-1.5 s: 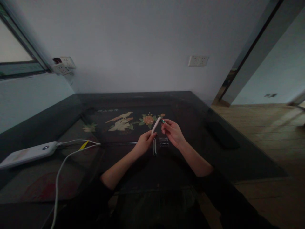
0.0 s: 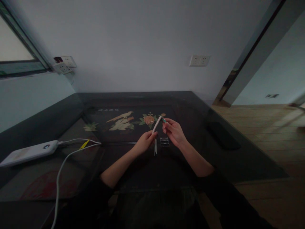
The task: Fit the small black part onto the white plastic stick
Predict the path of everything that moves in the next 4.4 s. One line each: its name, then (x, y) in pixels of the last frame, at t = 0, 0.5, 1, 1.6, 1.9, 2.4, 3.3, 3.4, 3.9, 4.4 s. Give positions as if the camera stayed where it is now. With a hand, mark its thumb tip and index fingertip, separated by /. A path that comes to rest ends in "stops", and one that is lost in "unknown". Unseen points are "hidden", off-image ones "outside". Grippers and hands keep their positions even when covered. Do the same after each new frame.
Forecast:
white plastic stick: (154, 130) (156, 134) (154, 130) (153, 129) (151, 129) (148, 132) (147, 146) stops
small black part: (164, 120) (164, 121) (164, 120) (164, 118) (165, 118) (164, 119) (164, 119) (164, 119) (160, 121) (156, 126)
left hand: (158, 133)/(156, 138) (160, 137)/(158, 142) (158, 133)/(154, 138) (156, 130)/(154, 136) (155, 129)/(155, 134) (151, 129)/(152, 131) (150, 137)/(147, 141) (150, 138)/(147, 142) (149, 136)/(146, 140) (153, 131)/(153, 123)
right hand: (165, 123)/(163, 120) (164, 122)/(162, 120) (164, 123)/(162, 120) (167, 120)/(163, 119) (167, 119)/(164, 119) (166, 119)/(163, 120) (165, 120)/(162, 120) (164, 120)/(162, 121) (161, 122)/(159, 124) (159, 126)/(156, 128)

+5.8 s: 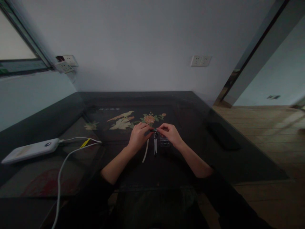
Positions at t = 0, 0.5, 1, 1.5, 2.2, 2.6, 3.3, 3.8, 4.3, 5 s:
small black part: (155, 130) (156, 127) (155, 130) (154, 130) (156, 130) (156, 130) (164, 138) stops
left hand: (153, 133)/(154, 130) (157, 133)/(154, 127) (158, 135)/(153, 130) (159, 135)/(153, 129) (155, 131)/(154, 131) (155, 131)/(155, 128) (164, 139)/(164, 140) stops
right hand: (156, 129)/(159, 132) (157, 127)/(156, 126) (156, 130)/(158, 131) (156, 130)/(157, 131) (156, 132)/(157, 132) (156, 131)/(157, 131) (169, 131)/(171, 132) (171, 143)/(172, 143) stops

